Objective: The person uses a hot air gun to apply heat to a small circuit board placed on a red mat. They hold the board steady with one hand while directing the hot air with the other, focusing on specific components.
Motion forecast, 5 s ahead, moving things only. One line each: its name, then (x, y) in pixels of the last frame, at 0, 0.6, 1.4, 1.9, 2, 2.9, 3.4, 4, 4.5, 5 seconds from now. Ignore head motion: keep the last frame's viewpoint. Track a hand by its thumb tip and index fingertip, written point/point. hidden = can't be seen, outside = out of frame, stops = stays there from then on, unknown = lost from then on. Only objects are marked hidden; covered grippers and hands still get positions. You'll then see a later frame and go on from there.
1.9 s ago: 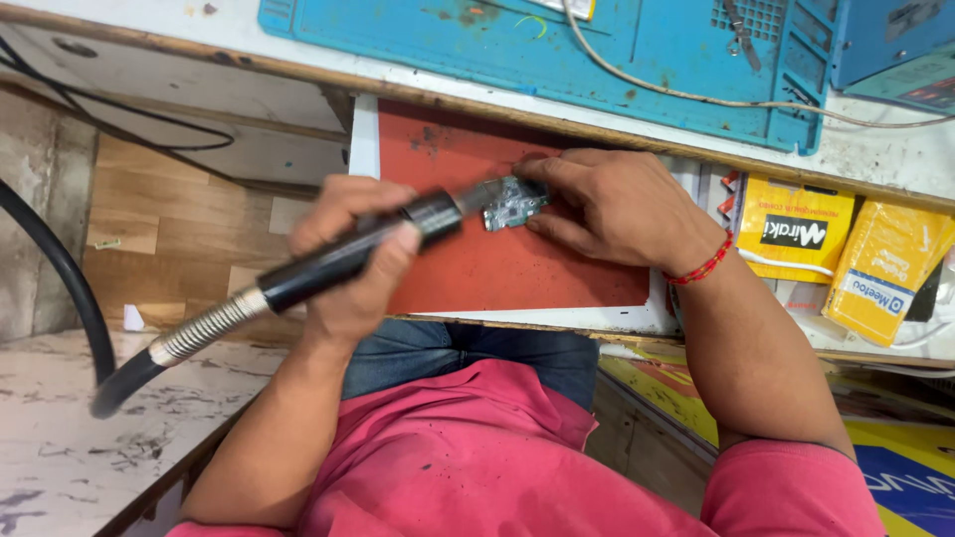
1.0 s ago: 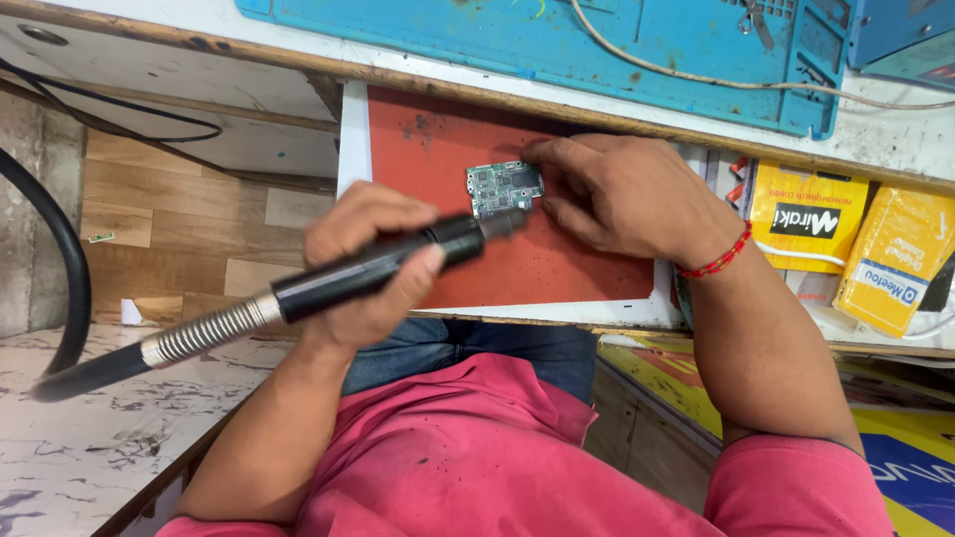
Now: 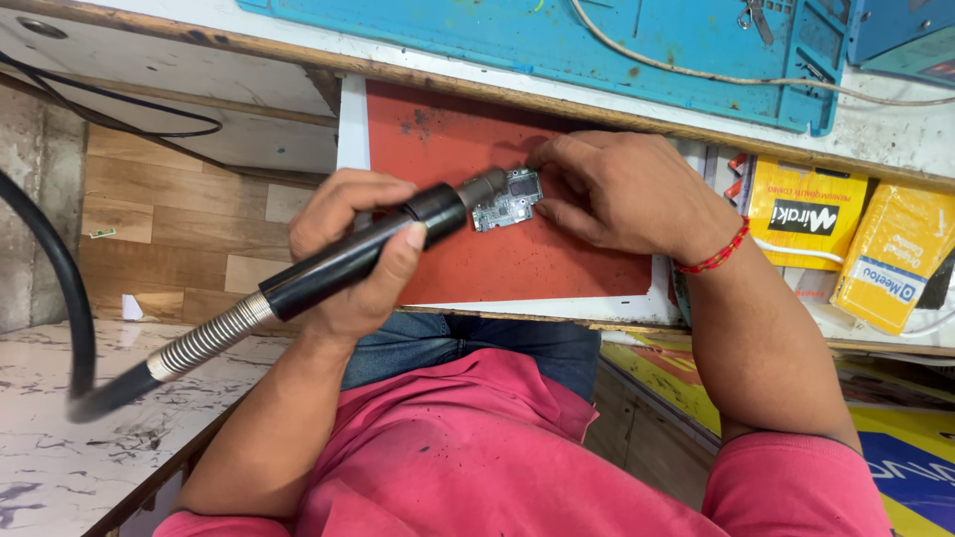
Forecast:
black hot air gun with hose: (330, 272) (335, 269) (339, 277) (345, 274) (327, 255) (348, 281) (336, 277) (325, 265) (317, 274) (318, 272)
left hand: (417, 232)/(401, 197) (430, 240)/(416, 209) (431, 248)/(420, 219) (436, 249)/(425, 217) (415, 221)/(406, 196) (438, 254)/(422, 221) (430, 243)/(414, 213) (420, 235)/(404, 205) (400, 241)/(391, 215) (400, 236)/(392, 214)

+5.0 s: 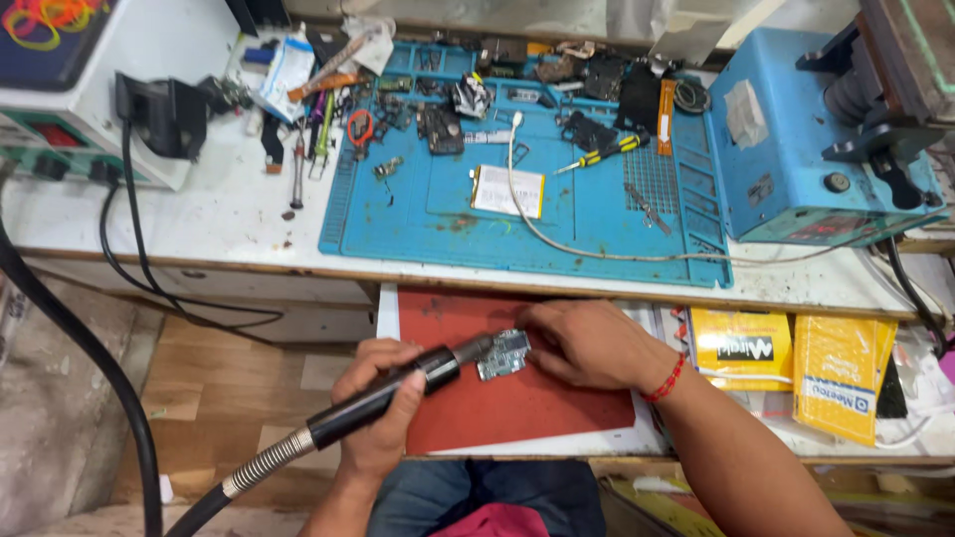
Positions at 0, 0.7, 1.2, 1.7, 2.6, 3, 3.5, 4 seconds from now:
black hot air gun with hose: (361, 409) (364, 412) (379, 412) (389, 434) (372, 408) (358, 406) stops
left hand: (420, 376)/(414, 360) (424, 374)/(418, 361) (441, 384)/(433, 365) (457, 416)/(444, 387) (440, 381)/(425, 357) (425, 371)/(413, 354) (424, 367)/(411, 353) (419, 364)/(413, 351)
right hand: (536, 354)/(524, 322) (534, 348)/(520, 316) (532, 345)/(520, 311) (531, 341)/(517, 307) (532, 340)/(515, 305) (534, 340)/(526, 310) (537, 335)/(520, 301) (530, 350)/(510, 307)

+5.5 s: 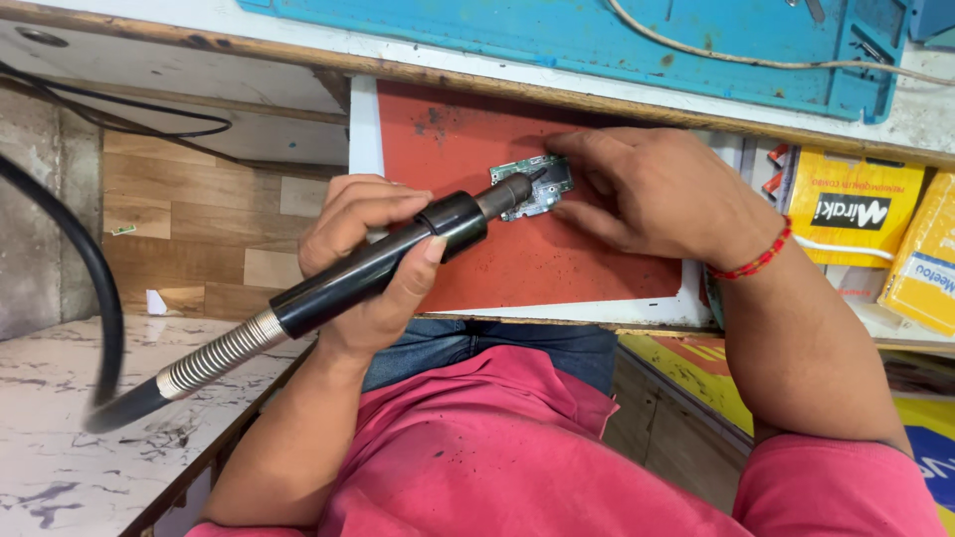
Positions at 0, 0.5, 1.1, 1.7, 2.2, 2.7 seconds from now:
left hand: (446, 243)/(422, 208) (449, 248)/(428, 211) (440, 243)/(421, 209) (425, 229)/(407, 203) (435, 224)/(414, 193) (435, 221)/(415, 192)

